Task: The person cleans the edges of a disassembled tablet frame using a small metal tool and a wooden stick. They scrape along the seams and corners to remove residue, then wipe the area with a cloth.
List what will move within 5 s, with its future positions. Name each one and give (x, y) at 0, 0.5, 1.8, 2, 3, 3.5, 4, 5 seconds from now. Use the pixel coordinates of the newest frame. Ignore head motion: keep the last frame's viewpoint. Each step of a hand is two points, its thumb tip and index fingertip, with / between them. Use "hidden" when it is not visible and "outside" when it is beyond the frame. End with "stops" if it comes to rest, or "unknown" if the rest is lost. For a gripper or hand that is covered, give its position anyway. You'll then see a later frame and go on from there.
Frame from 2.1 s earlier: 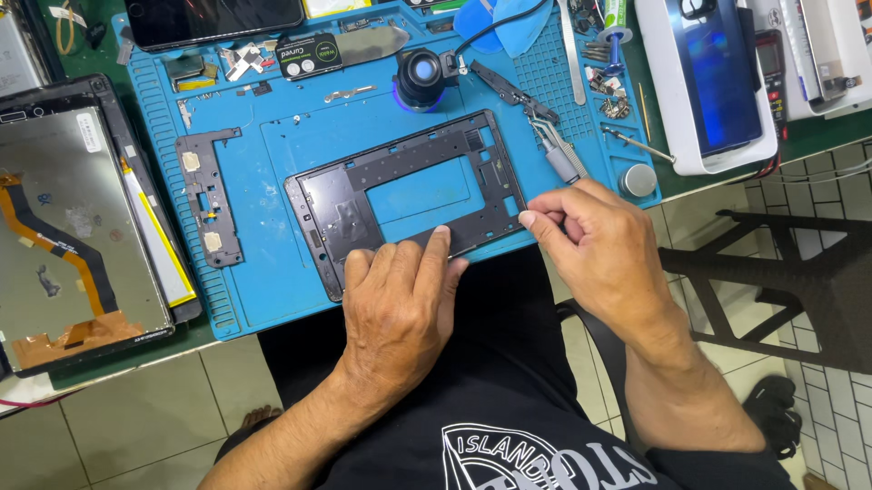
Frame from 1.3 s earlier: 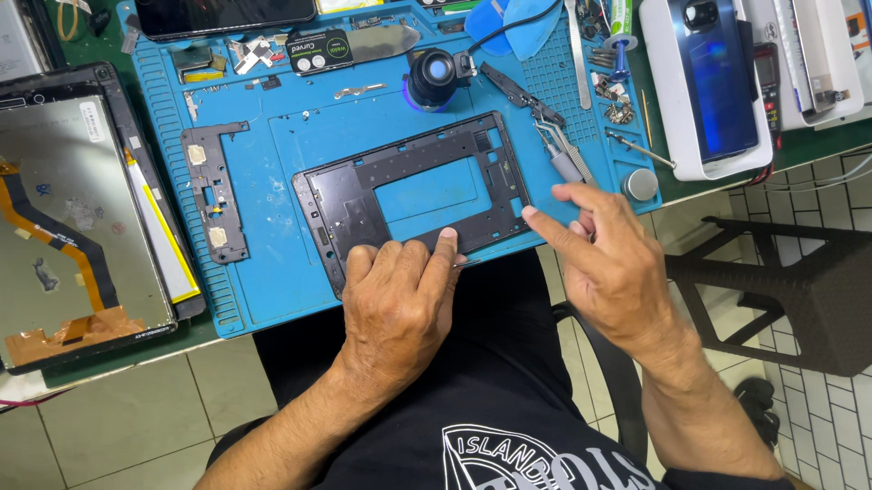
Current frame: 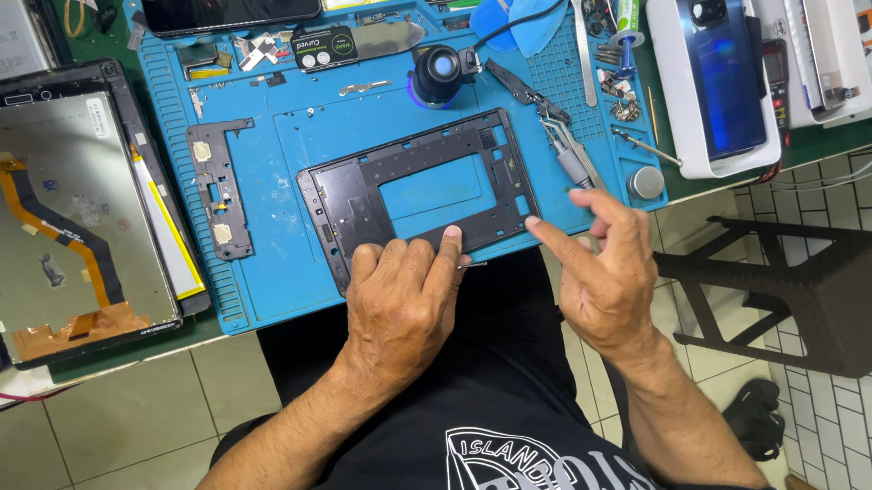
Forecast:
right hand: (590, 233)/(534, 217) (605, 224)/(548, 209) (598, 215)/(542, 210) (575, 210)/(556, 199) (540, 226)/(540, 218) stops

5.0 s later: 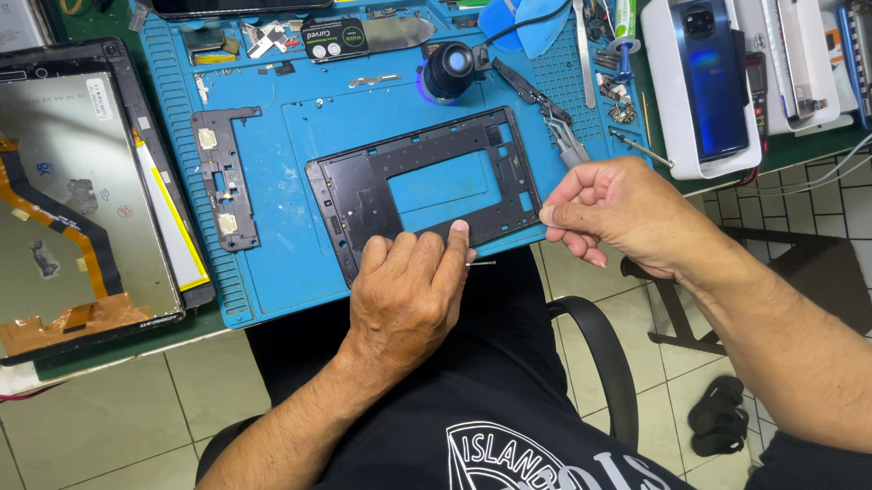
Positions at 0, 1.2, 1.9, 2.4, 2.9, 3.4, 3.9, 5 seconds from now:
small thin metal scraping tool: (478, 264) (479, 264) (478, 264) (479, 264) (479, 263) (478, 265) (479, 266) (446, 290)
left hand: (469, 250)/(462, 230) (469, 250)/(462, 230) (467, 250)/(460, 230) (469, 249)/(461, 229) (468, 248)/(461, 229) (469, 250)/(462, 230) (469, 251)/(463, 231) (437, 273)/(428, 247)
right hand: (547, 221)/(550, 216) (546, 221)/(550, 220) (575, 205)/(549, 205) (556, 228)/(535, 219) (570, 199)/(556, 184) (573, 213)/(535, 214) (555, 198)/(558, 203) (549, 236)/(516, 223)

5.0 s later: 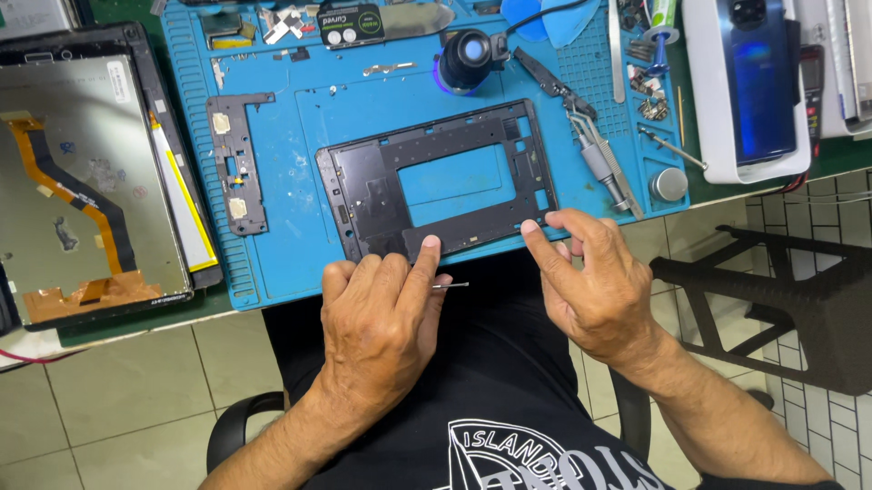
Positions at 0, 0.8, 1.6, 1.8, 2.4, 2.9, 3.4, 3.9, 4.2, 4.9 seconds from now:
small thin metal scraping tool: (448, 286) (424, 291) (419, 298) stops
left hand: (440, 268)/(432, 240) (426, 272)/(406, 242) (414, 273)/(400, 247) stops
right hand: (563, 235)/(527, 220) (516, 232)/(467, 226) (512, 225)/(474, 233) (536, 210)/(498, 220) (595, 211)/(545, 205) (590, 230)/(533, 210) (623, 211)/(563, 199) (624, 198)/(551, 176) (606, 202)/(532, 183) (604, 225)/(542, 212)

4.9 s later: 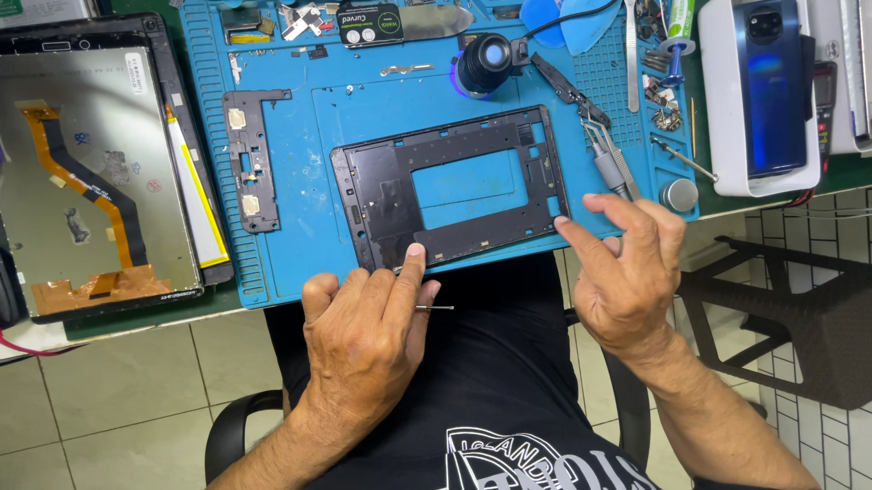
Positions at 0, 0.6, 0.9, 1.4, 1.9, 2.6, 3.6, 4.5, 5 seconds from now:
small thin metal scraping tool: (433, 308) (427, 313) (403, 300) (394, 274) (395, 243) (397, 252) (354, 275) hidden hidden
left hand: (430, 278)/(417, 249) (411, 286)/(411, 251) (367, 261)/(407, 243) (363, 254)/(418, 242) (363, 265)/(406, 253) (365, 241)/(409, 247) (318, 291)/(335, 291) (337, 300)/(350, 282) (331, 285)/(349, 274)
right hand: (618, 234)/(556, 220) (524, 263)/(464, 247) (523, 265)/(465, 249) (527, 266)/(464, 250) (439, 290)/(371, 276) (487, 277)/(422, 260) (560, 242)/(502, 232) (595, 210)/(620, 245) (534, 225)/(534, 206)

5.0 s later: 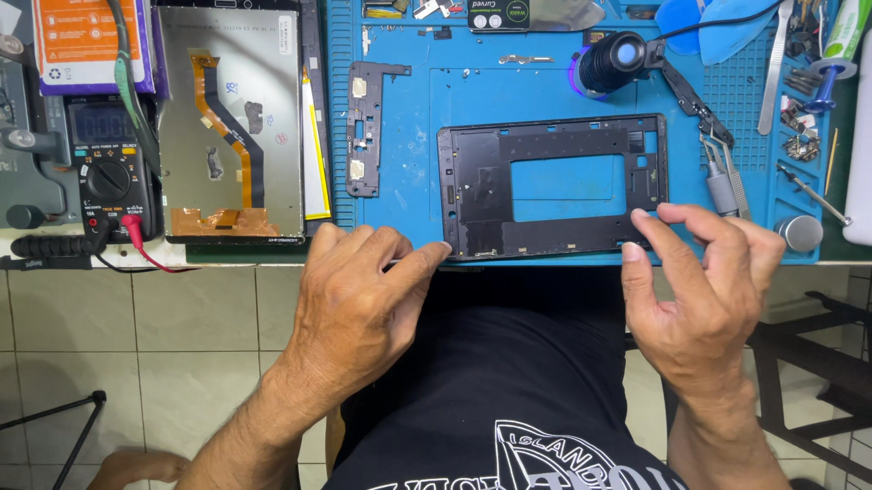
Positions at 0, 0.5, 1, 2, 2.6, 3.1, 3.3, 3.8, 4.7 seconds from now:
left hand: (425, 259)/(444, 251) (406, 259)/(440, 255) (415, 254)/(453, 255) (431, 253)/(464, 252) (420, 256)/(450, 255) (436, 255)/(461, 254) (433, 257)/(457, 254) (440, 257)/(466, 251) (434, 259)/(454, 252)
right hand: (635, 237)/(639, 216) (622, 244)/(621, 236) (611, 250)/(614, 241) (596, 245)/(620, 239) (526, 259)/(511, 237) (513, 255)/(497, 236) (512, 256)/(496, 237) (518, 259)/(499, 237) (520, 261)/(508, 230)

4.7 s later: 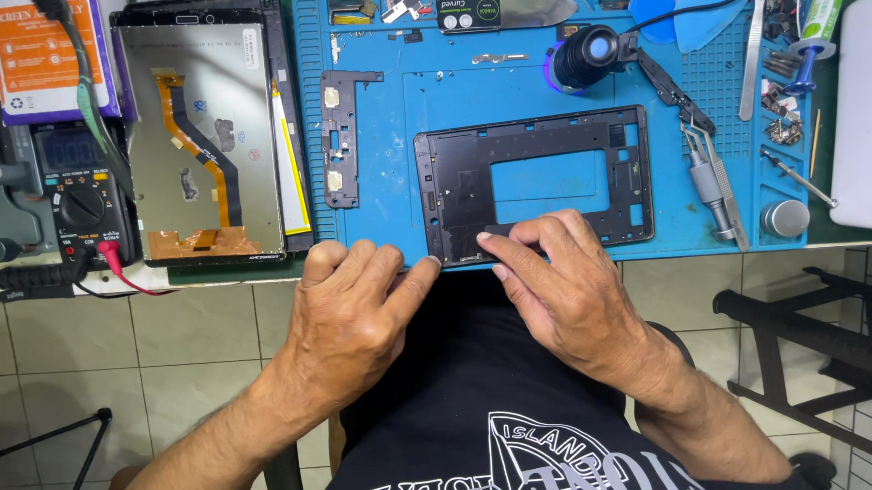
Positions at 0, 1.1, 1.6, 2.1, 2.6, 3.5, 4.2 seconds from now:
left hand: (411, 269)/(432, 259) (483, 259)/(499, 244) (504, 258)/(511, 249) (512, 255)/(518, 246) (502, 262)/(511, 248) (529, 257)/(537, 243) (498, 261)/(511, 246)
right hand: (502, 263)/(487, 233) (516, 261)/(504, 232) (519, 264)/(539, 180) (534, 261)/(547, 173) (524, 266)/(551, 173) (557, 264)/(627, 183) (560, 263)/(643, 179)

